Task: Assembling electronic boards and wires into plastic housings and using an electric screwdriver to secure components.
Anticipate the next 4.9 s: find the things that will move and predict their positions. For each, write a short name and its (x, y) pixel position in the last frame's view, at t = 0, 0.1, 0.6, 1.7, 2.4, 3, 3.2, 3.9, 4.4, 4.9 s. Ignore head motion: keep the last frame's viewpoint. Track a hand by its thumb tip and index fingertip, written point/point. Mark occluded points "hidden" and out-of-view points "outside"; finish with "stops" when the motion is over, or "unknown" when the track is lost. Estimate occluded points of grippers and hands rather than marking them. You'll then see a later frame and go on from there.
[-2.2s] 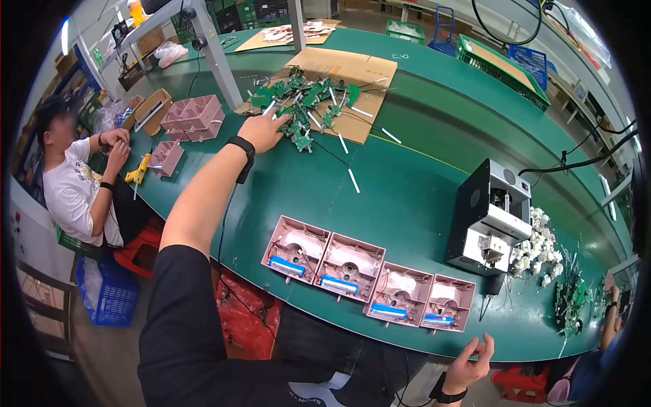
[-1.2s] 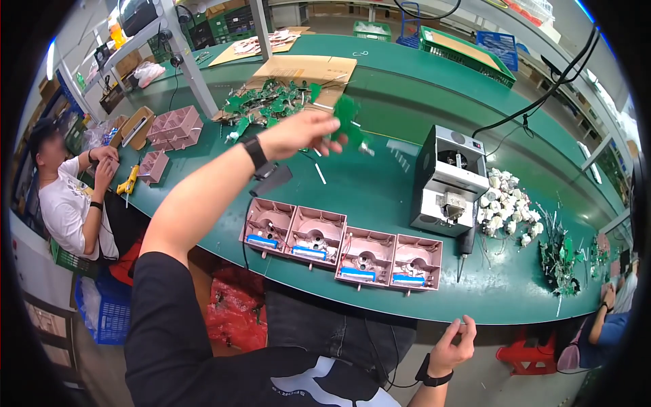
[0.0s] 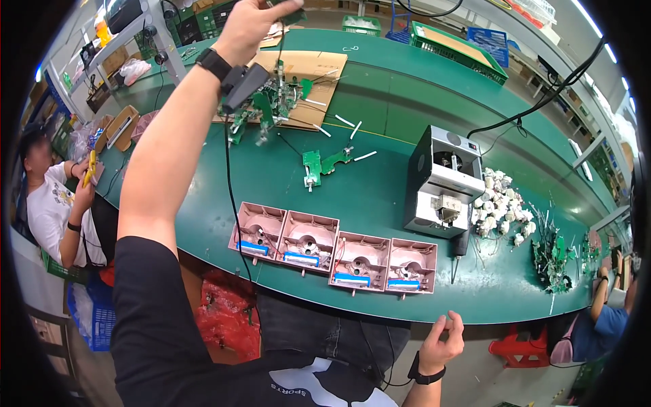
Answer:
green circuit board with wire: hidden hidden hidden (225, 98) (191, 140) (209, 123) (207, 120) (215, 106) (229, 82) hidden
left hand: (295, 4)/(294, 2) (267, 14)/(264, 13) (278, 153)/(281, 136) (235, 70)/(232, 70) (200, 127)/(194, 127) (215, 102)/(210, 100) (220, 99)/(215, 100) (214, 111)/(203, 109) (230, 102)/(226, 97) (388, 328)/(384, 311)
right hand: (445, 317)/(450, 311) (444, 317)/(449, 310) (443, 312)/(448, 305) (441, 326)/(447, 320) (437, 315)/(443, 307) (441, 322)/(447, 316) (440, 317)/(446, 309) (435, 317)/(440, 311) (435, 315)/(444, 301) (396, 287)/(395, 267)

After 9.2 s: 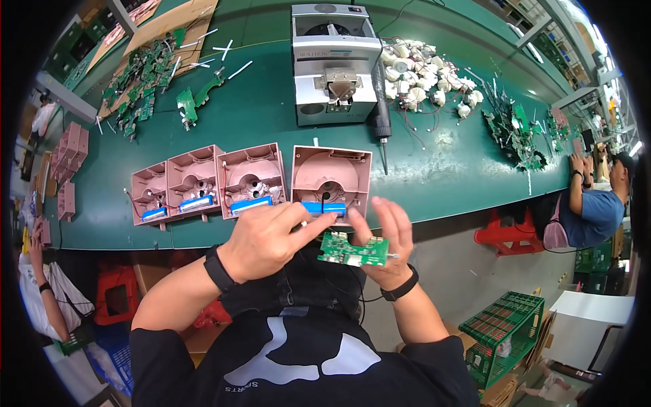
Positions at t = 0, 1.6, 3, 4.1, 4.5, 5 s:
pink plastic housing with blue battery: (331, 183) (321, 166) (346, 160) (330, 164) stops
green circuit board with wire: (354, 250) (331, 221) (353, 207) (339, 211) stops
green circuit board with wire: hidden hidden hidden hidden (321, 328) (275, 349)
left hand: (298, 229)/(330, 216) (307, 210)/(321, 184) (332, 201)/(340, 181) (255, 264)/(231, 239) (259, 259)/(216, 174) (259, 216)/(268, 148)
right hand: (359, 225)/(353, 210) (346, 224)/(348, 208) (358, 229)/(359, 227) (261, 300)/(252, 281) (303, 326)/(298, 315) (272, 347)/(267, 333)

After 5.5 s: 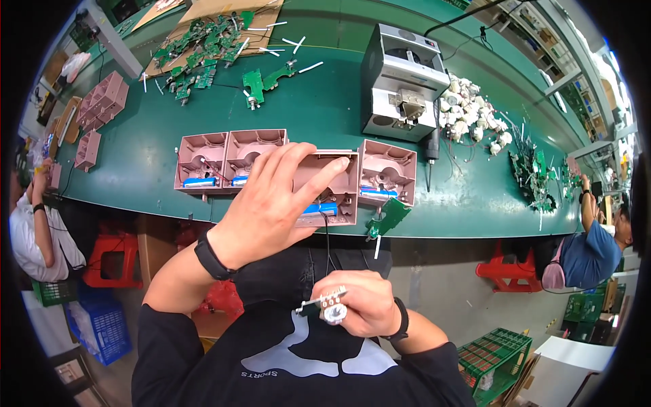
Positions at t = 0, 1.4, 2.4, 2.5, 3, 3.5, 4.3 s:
pink plastic housing with blue battery: (325, 188) (304, 229) (322, 163) (326, 164) stops
green circuit board with wire: (322, 301) (311, 305) (312, 229) (313, 228) (320, 232) stops
left hand: (310, 221)/(345, 162) (278, 264)/(297, 245) (304, 197)/(312, 178) (307, 196)/(315, 177) (313, 198)/(323, 175) (253, 110)/(250, 95) (243, 107)/(239, 103)
right hand: (318, 306)/(321, 298) (329, 237)/(325, 217) (322, 216)/(327, 208) (323, 216)/(330, 210) (336, 282)/(345, 281) (325, 284)/(334, 283) (308, 259)/(315, 258)

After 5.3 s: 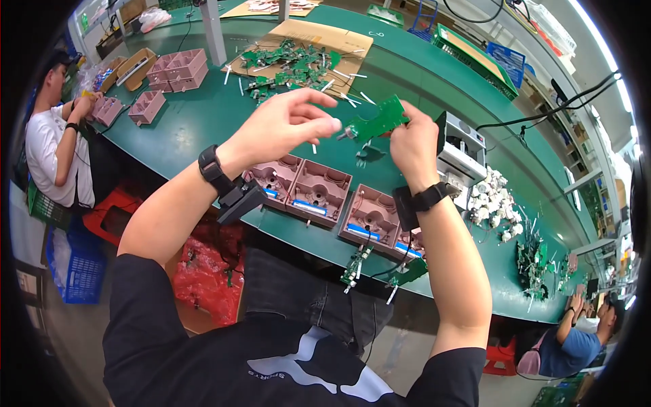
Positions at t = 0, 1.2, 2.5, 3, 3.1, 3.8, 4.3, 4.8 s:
pink plastic housing with blue battery: (319, 192) (321, 183) (326, 190) (331, 199) (330, 199) (326, 195) (322, 188) (322, 188)
green circuit board with wire: (377, 120) (369, 253) (353, 281) (344, 278) (343, 277) (339, 276) (312, 285) (306, 286)
left hand: (336, 138)/(332, 121) (308, 209)/(327, 160) (306, 220)/(328, 178) (311, 229)/(335, 192) (310, 230)/(333, 197) (309, 233)/(321, 199) (307, 226)/(315, 192) (299, 228)/(316, 209)
right hand: (385, 109)/(378, 112) (382, 269)/(381, 254) (375, 276)/(378, 258) (366, 260)/(370, 243) (364, 256)/(368, 240) (362, 243)/(373, 232) (337, 249)/(348, 235) (311, 253)/(308, 233)

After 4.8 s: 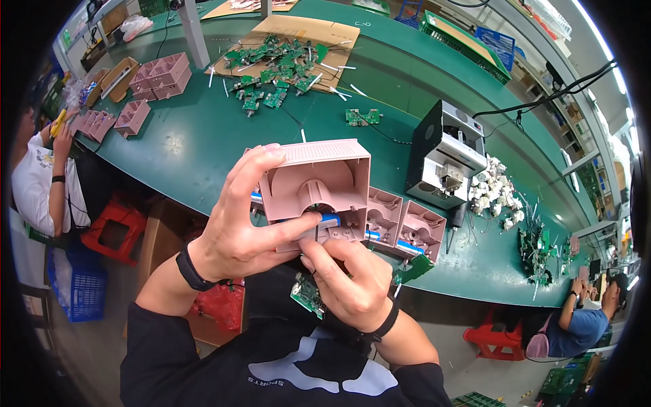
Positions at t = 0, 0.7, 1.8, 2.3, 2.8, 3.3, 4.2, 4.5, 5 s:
pink plastic housing with blue battery: (316, 193) (304, 248) (319, 199) stops
pink plastic housing with blue battery: (255, 193) (255, 193) (255, 193) (255, 193) (255, 193) (255, 193) (262, 181) (244, 177) (243, 210)
green circuit board with wire: (308, 295) (293, 328) (307, 237) stops
green circuit board with wire: (363, 117) (363, 117) (363, 117) (363, 117) (361, 120) (356, 107) (317, 323) (299, 327) (270, 319)
left hand: (296, 235)/(311, 216) (280, 287)/(293, 277) (291, 224)/(312, 212) (292, 219)/(313, 203) (340, 121)/(338, 108) (332, 111)/(331, 103) (245, 211)/(243, 136) (238, 204)/(219, 139) (236, 228)/(205, 173)
right hand: (311, 260)/(305, 241) (319, 245)/(314, 213) (316, 256)/(321, 251) (321, 317)/(324, 301) (321, 325)/(327, 312) (396, 244)/(413, 231) (320, 332)/(318, 320) (305, 341)/(302, 327) (279, 337)/(275, 320)

